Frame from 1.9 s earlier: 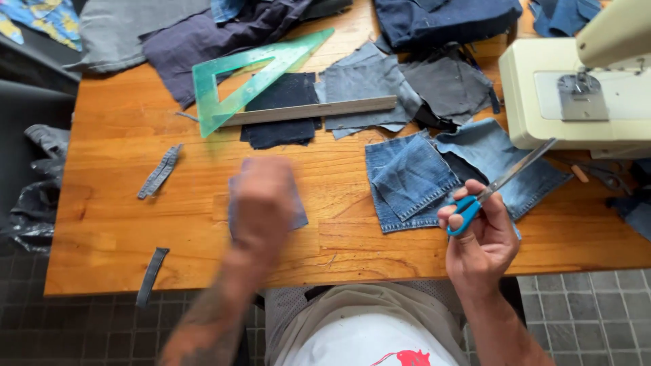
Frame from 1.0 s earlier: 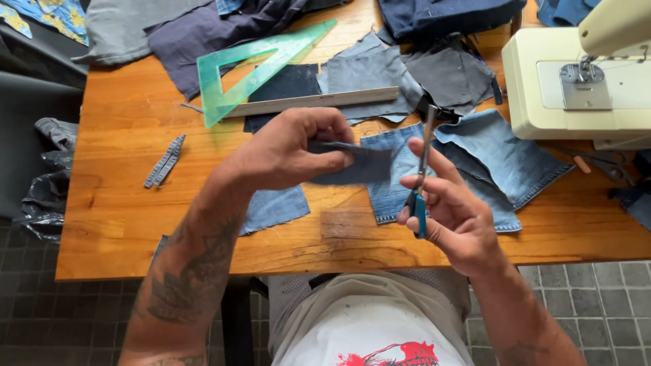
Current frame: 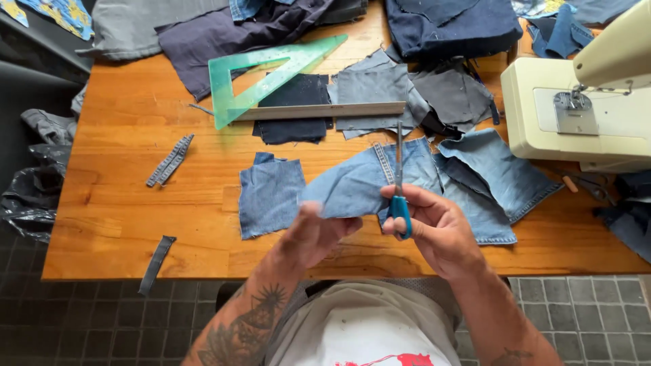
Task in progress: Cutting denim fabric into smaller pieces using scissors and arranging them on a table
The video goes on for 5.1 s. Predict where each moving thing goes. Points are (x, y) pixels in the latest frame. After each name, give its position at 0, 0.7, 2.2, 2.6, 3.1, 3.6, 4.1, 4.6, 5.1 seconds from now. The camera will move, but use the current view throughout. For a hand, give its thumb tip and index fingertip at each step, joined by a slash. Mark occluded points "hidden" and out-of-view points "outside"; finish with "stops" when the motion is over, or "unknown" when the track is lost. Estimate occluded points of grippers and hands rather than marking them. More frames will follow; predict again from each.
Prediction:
blue-handled scissors: (399, 190) (386, 217) (384, 221) (385, 216) (388, 209) (392, 203) (397, 208) (395, 214) (394, 213)
medium blue denim piece: (348, 186) (339, 165) (342, 169) (346, 170) (350, 172) (354, 175) (359, 184) (361, 180) (348, 189)
left hand: (300, 190)/(357, 183) (363, 175)/(370, 195) (369, 188)/(369, 207) (372, 192)/(373, 212) (378, 194)/(378, 219) (377, 200)/(376, 222) (367, 284)/(346, 267) (379, 167)/(376, 155) (379, 176)/(352, 181)
right hand: (395, 224)/(390, 187) (389, 251)/(375, 224) (386, 255)/(374, 225) (385, 251)/(375, 219) (384, 239)/(375, 215) (387, 233)/(376, 209) (398, 246)/(385, 215) (398, 256)/(387, 225) (400, 250)/(382, 218)

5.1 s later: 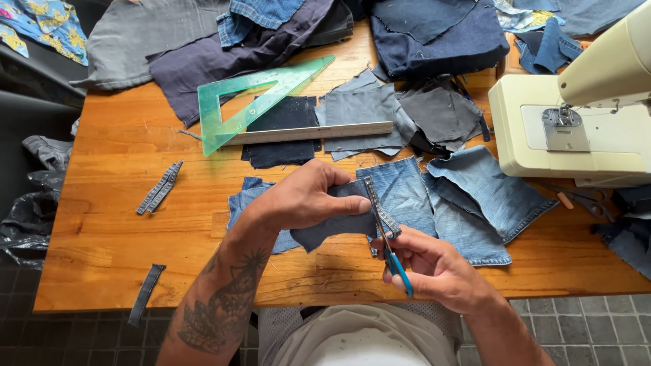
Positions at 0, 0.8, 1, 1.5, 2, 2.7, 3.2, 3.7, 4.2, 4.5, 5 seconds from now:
blue-handled scissors: (386, 242) (384, 239) (387, 239) (387, 234) (387, 229) (432, 218) (455, 214) (451, 213) (449, 226) (442, 232) (417, 204)
medium blue denim piece: (338, 220) (331, 225) (333, 221) (328, 220) (328, 220) (284, 226) (264, 202) stops
faded blue denim square: (401, 195) (401, 195) (401, 195) (401, 195) (401, 195) (401, 195) (401, 195) (401, 195) (406, 206) (389, 218) (373, 232)
curved denim hem strip: (392, 225) (399, 223) (401, 222) (398, 217) (396, 211) (390, 186) (302, 162) (219, 138) (196, 168) stops
left hand: (368, 205)/(341, 212) (370, 218)/(346, 219) (368, 204)/(362, 210) (372, 199)/(363, 209) (375, 203)/(368, 211) (310, 185)/(308, 177) (385, 186)/(387, 187) (209, 150)/(213, 144) (377, 231)/(375, 232) (387, 228)/(386, 223) (384, 178)/(379, 186)
right hand: (392, 281)/(374, 247) (392, 281)/(376, 247) (394, 281)/(380, 247) (391, 271)/(375, 237) (392, 266)/(378, 232) (423, 249)/(421, 215) (436, 245)/(441, 210) (435, 244)/(439, 210) (427, 253)/(438, 217) (418, 272)/(423, 227) (403, 228)/(409, 196)

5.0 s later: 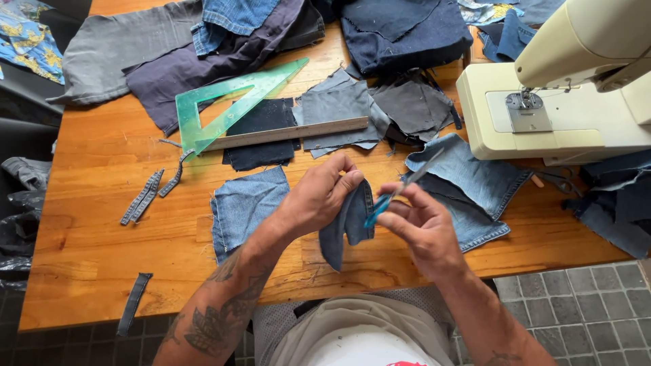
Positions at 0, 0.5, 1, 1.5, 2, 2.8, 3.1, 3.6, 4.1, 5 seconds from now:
blue-handled scissors: (393, 195) (396, 177) (400, 244) (390, 244) (390, 244) (383, 239) (378, 236) (371, 231) stops
faded blue denim square: (346, 222) (326, 216) (316, 202) (311, 206) (313, 205) (300, 215) (293, 213) (291, 216) (293, 222) (297, 224)
left hand: (359, 173)/(355, 180) (365, 209)/(354, 200) (351, 196)/(347, 180) (354, 200)/(352, 175) (355, 201)/(355, 172) (352, 206)/(348, 177) (348, 204)/(344, 176) (347, 208)/(341, 181) (348, 216)/(338, 176) (353, 212)/(342, 186)
right hand: (381, 219)/(385, 188) (391, 199)/(390, 169) (412, 273)/(392, 255) (402, 276)/(386, 252) (403, 275)/(384, 251) (393, 266)/(377, 241) (390, 266)/(375, 239) (381, 262)/(368, 238) (379, 260)/(367, 234) (377, 255)/(365, 233)

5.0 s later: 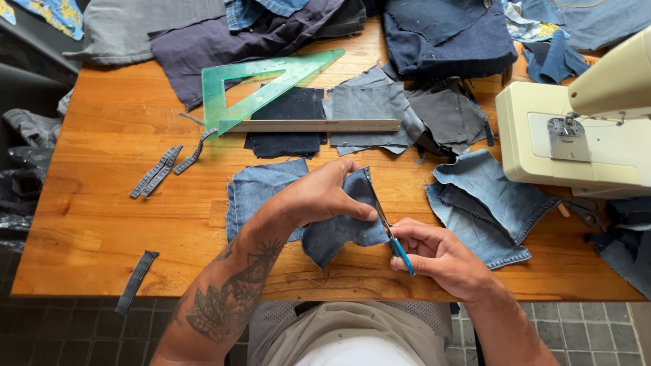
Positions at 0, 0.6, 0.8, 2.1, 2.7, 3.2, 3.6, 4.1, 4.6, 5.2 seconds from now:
blue-handled scissors: (391, 236) (393, 234) (395, 234) (389, 230) (389, 229) (389, 230) (388, 228) (401, 206) (465, 203) (453, 224)
faded blue denim square: (341, 226) (348, 219) (348, 218) (345, 233) (345, 229) (345, 232) (343, 232) (320, 226) (274, 199) (274, 199)
straight denim hem strip: hidden hidden hidden hidden hidden hidden hidden (383, 201) (392, 195) (168, 153)
left hand: (377, 215)/(366, 187) (373, 197)/(369, 191) (377, 198)/(371, 193) (369, 208)/(370, 205) (373, 196)/(373, 199) (373, 200)/(372, 202) (372, 199)/(369, 203) (350, 195)/(353, 196) (391, 214)/(378, 207) (171, 162)/(166, 163)
right hand: (395, 262)/(384, 239) (393, 261)/(378, 233) (394, 259)/(381, 234) (391, 260)/(380, 234) (392, 256)/(383, 232) (391, 258)/(382, 234) (390, 255)/(381, 231) (401, 236)/(394, 212) (464, 232)/(450, 197) (436, 244)/(451, 209)

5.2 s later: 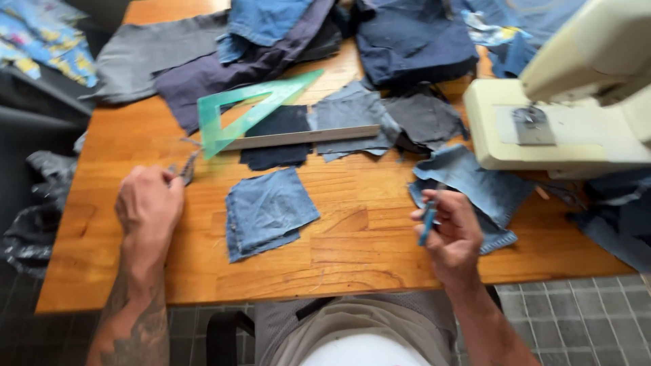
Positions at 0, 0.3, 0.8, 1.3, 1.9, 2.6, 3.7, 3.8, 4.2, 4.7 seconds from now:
blue-handled scissors: (431, 209) (499, 230) (554, 213) (519, 206) (445, 219) (425, 234) (437, 221) (438, 219) (462, 177) (378, 248)
light blue denim rectangle: (480, 183) (480, 183) (478, 181) (323, 197) (306, 186) (351, 196) (358, 209) (356, 212) (361, 183) (373, 153)
light blue hemmed denim piece: (486, 230) (486, 230) (486, 230) (486, 230) (436, 198) (439, 207) stops
left hand: (174, 180)/(170, 181) (345, 183)/(339, 176) (441, 163)/(437, 163) (282, 188)/(270, 176) (357, 210)/(355, 207) (362, 171)/(362, 166) (368, 204)/(364, 172) (369, 197)/(368, 174) (370, 143)/(368, 153) (341, 175)/(337, 164)
right hand: (417, 229)/(429, 196) (450, 247)/(481, 222) (515, 226)/(538, 205) (483, 225)/(511, 202) (429, 242)/(439, 207) (441, 262)/(421, 244) (455, 240)/(429, 222) (455, 239)/(429, 220) (457, 194)/(443, 164) (384, 270)/(368, 256)

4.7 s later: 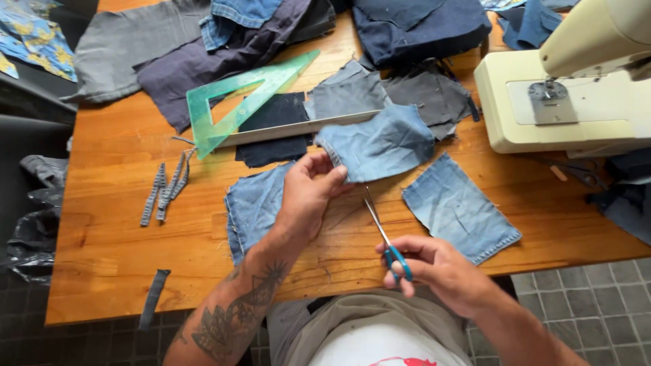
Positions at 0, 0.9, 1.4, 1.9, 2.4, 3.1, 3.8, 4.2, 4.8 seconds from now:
blue-handled scissors: (388, 244) (354, 224) (354, 224) (352, 223) (353, 227) (354, 227) (352, 221) (351, 222) (347, 214)
light blue denim rectangle: (378, 144) (368, 159) (369, 163) (371, 168) (368, 173) (370, 173) stops
left hand: (345, 169)/(340, 157) (335, 193)/(323, 181) (334, 200)/(311, 187) (337, 206)/(315, 193) (340, 214)/(321, 200) (331, 190)/(328, 201) (338, 200)/(329, 211) (326, 181)/(324, 190) (331, 188)/(332, 196)
right hand: (396, 268)/(378, 252) (363, 244)/(347, 233) (363, 241)/(348, 234) (359, 243)/(348, 238) (363, 253)/(350, 235) (362, 250)/(351, 230) (358, 246)/(346, 227) (358, 247)/(344, 231) (353, 241)/(339, 219)

